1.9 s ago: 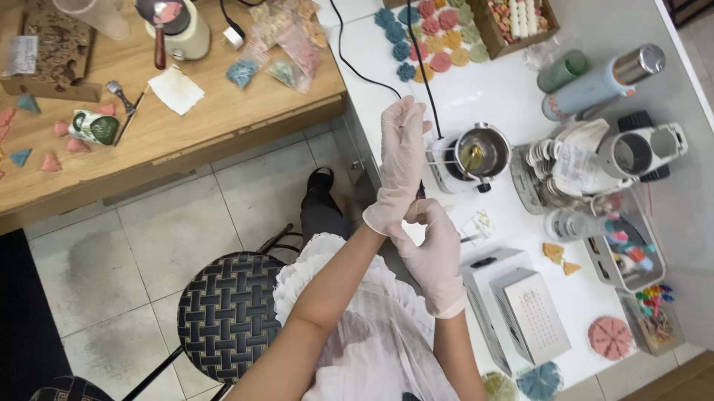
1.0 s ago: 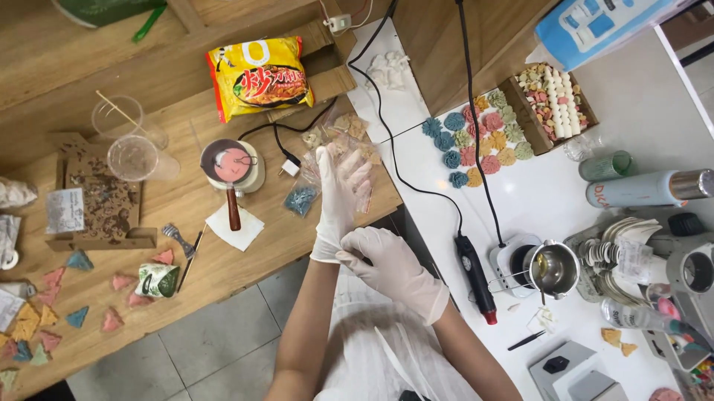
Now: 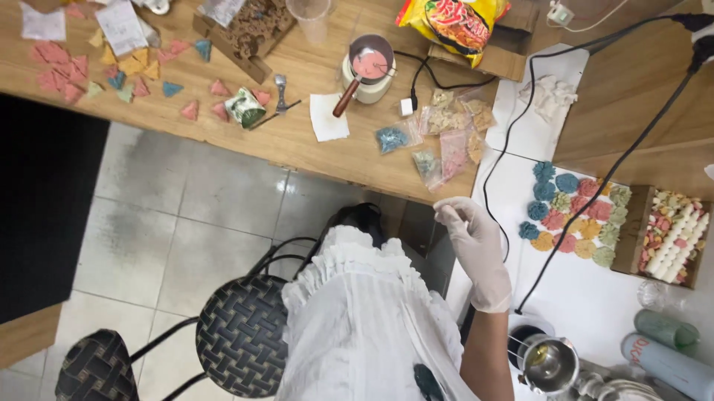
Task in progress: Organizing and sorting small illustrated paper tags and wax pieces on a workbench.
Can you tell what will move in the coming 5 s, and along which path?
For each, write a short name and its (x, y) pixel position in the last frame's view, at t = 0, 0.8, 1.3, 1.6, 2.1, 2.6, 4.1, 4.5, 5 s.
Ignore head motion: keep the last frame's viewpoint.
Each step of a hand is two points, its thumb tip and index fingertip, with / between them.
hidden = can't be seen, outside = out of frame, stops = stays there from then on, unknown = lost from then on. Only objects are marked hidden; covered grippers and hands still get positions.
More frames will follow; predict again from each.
round black woven stool: (173, 193) outside stops
right hand: (439, 211)/(433, 210) (408, 220)/(401, 216) (283, 202)/(281, 193) (200, 168)/(200, 159) (112, 140)/(116, 135) outside outside outside outside

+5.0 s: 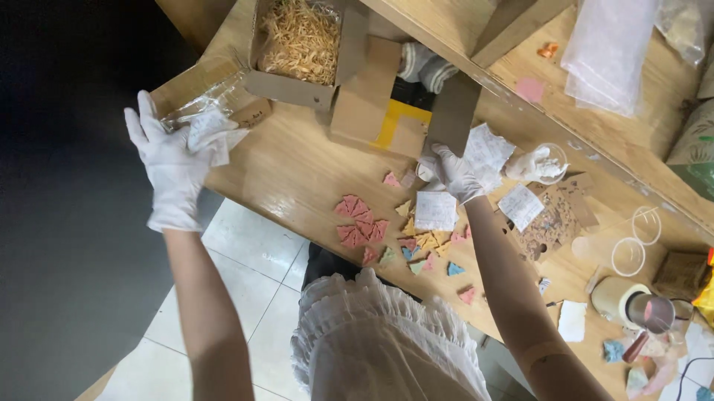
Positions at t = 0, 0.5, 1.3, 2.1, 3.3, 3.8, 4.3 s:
stack of illustrated paper tags: (216, 131) (292, 154) (413, 233) (522, 267) (533, 279) (530, 285) (509, 294)
open cardboard box with yellow tape: (399, 102) (372, 81) (370, 115) stops
taped cardboard box with handwritten numbers: (206, 98) (221, 118) (238, 119) stops
left hand: (211, 134)/(196, 116) (244, 159)/(208, 140) (393, 234)/(390, 222) (483, 269)/(477, 243) (516, 265)/(509, 238) (491, 267)/(495, 244) (469, 277)/(471, 252)
right hand: (436, 148)/(435, 145) (400, 112)/(395, 113) (461, 237)/(450, 206) (558, 294)/(546, 278) (566, 306)/(580, 283) (524, 305)/(536, 280) (500, 292)/(505, 266)

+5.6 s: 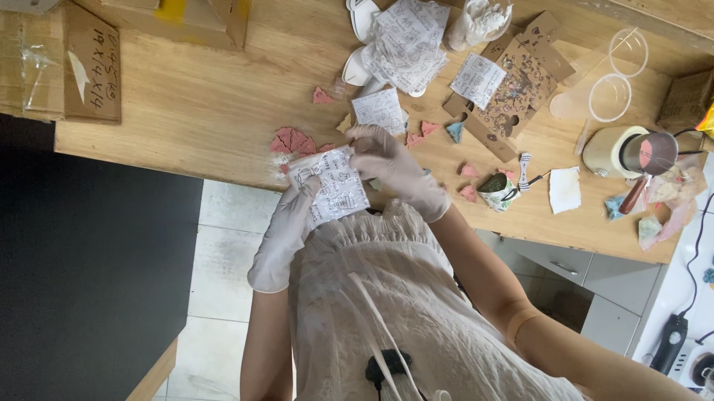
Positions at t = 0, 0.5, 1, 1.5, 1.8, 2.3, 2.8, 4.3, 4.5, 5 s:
stack of illustrated paper tags: (330, 185) (296, 204) (306, 190) (342, 176) (356, 175) (348, 177) (345, 171) (291, 183) (295, 181) (331, 155)
illustrated paper tag: (379, 111) (366, 117) (375, 120) (341, 174) hidden hidden hidden hidden hidden hidden
illustrated paper tag: (477, 80) (477, 80) (477, 80) (477, 80) (477, 80) (476, 74) (462, 94) hidden hidden hidden
illustrated paper tag: hidden hidden hidden hidden hidden hidden (412, 35) (376, 43) (380, 50) (347, 129)
left hand: (313, 182)/(326, 170) (257, 200)/(275, 171) (253, 173)/(287, 153) (296, 147)/(337, 140) (343, 166)/(353, 137) (338, 168)/(341, 139) (320, 151)/(336, 135) (270, 181)/(268, 155) (274, 178)/(272, 152) (280, 140)/(314, 117)
right hand: (357, 156)/(349, 139) (374, 109)/(393, 95) (389, 119)/(401, 106) (371, 186)/(368, 177) (391, 191)/(374, 181) (440, 98)/(458, 67) (454, 101)/(462, 89) (372, 59)/(382, 37) (388, 51)/(391, 41) (370, 141)/(368, 123)

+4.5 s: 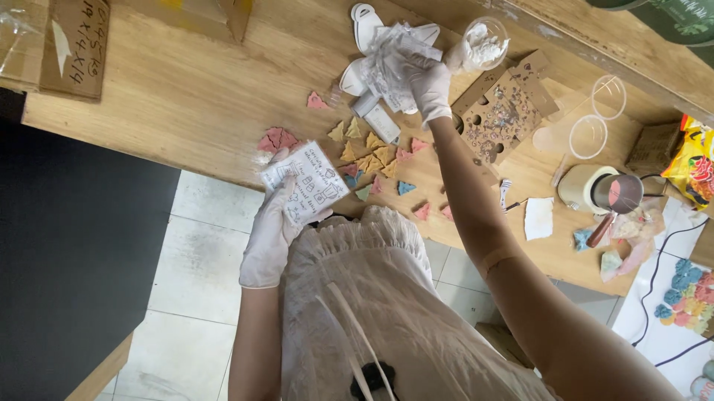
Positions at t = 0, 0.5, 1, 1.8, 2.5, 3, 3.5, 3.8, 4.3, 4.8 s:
stack of illustrated paper tags: (305, 183) (344, 161) (345, 156) (338, 165) (316, 173) (326, 159) (313, 143) (303, 152) (290, 145) (315, 162)
illustrated paper tag: (398, 61) (368, 139) hidden hidden hidden hidden hidden hidden hidden hidden
small bunch of illustrated paper tags: hidden (428, 56) (428, 56) (428, 56) (417, 64) (389, 97) (367, 157) (418, 181) (318, 159) hidden
left hand: (285, 178)/(284, 151) (296, 142)/(331, 121) (343, 159)/(329, 121) (338, 168)/(326, 130) (296, 172)/(297, 148) (314, 158)/(307, 130) (329, 161)/(309, 125) (310, 162)/(276, 119) (295, 158)/(251, 123) (244, 146)/(295, 120)
right hand: (405, 63)/(409, 53) (383, 151)/(383, 133) (364, 160)/(379, 125) (365, 156)/(370, 121) (413, 82)/(415, 71) (422, 100)/(422, 87) (386, 147)/(378, 127) (408, 153)/(398, 120) (332, 141)/(333, 122) (345, 147)/(343, 131)

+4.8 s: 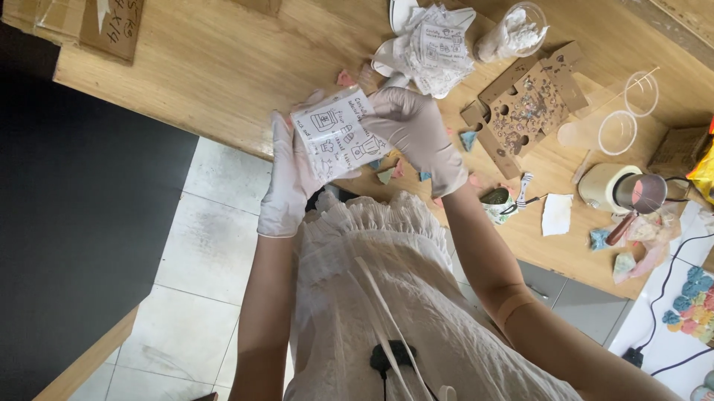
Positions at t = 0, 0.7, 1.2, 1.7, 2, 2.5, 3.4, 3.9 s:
stack of illustrated paper tags: (337, 137) (336, 136) (282, 158) (314, 147) (341, 139) (340, 135) (341, 146) (333, 154)
illustrated paper tag: hidden (371, 42) (356, 32) (317, 132) (343, 135) hidden hidden hidden
left hand: (267, 114)/(319, 93) (311, 127)/(314, 98) (253, 157)/(254, 130) (252, 132)/(292, 105) (295, 126)/(319, 100) (326, 136)/(322, 106) (331, 144)/(322, 111) (310, 147)/(309, 121)
right hand: (368, 125)/(367, 107) (355, 108)/(369, 82) (350, 56)/(354, 30) (353, 109)/(349, 92) (366, 124)/(373, 92) (365, 131)/(374, 94) (375, 132)/(376, 99) (431, 75)/(429, 48)

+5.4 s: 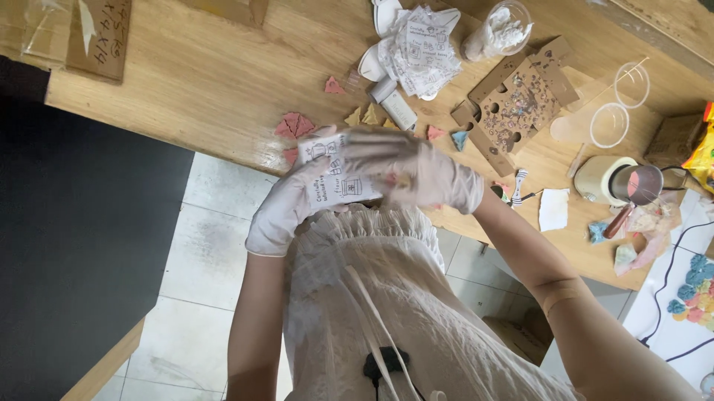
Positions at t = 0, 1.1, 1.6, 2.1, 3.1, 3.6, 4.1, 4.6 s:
stack of illustrated paper tags: (337, 170) (340, 174) (336, 174) (304, 165) (351, 151) (364, 167) (363, 154) (351, 138)
illustrated paper tag: (427, 40) (350, 141) (336, 172) hidden hidden hidden hidden hidden
illustrated paper tag: hidden hidden hidden (423, 42) (444, 110) (395, 131) (369, 148) hidden
left hand: (324, 158)/(332, 130) (299, 133)/(337, 133) (322, 154)/(342, 143) (279, 153)/(292, 134) (316, 133)/(333, 117) (308, 124)/(358, 135) (350, 139)/(365, 117) (329, 125)/(345, 105)
right hand: (380, 171)/(356, 162) (386, 175)/(363, 165) (376, 199)/(348, 202) (409, 138)/(402, 127) (469, 75)/(453, 70) (434, 149)/(423, 140) (402, 195)/(385, 173) (386, 186)/(391, 166)

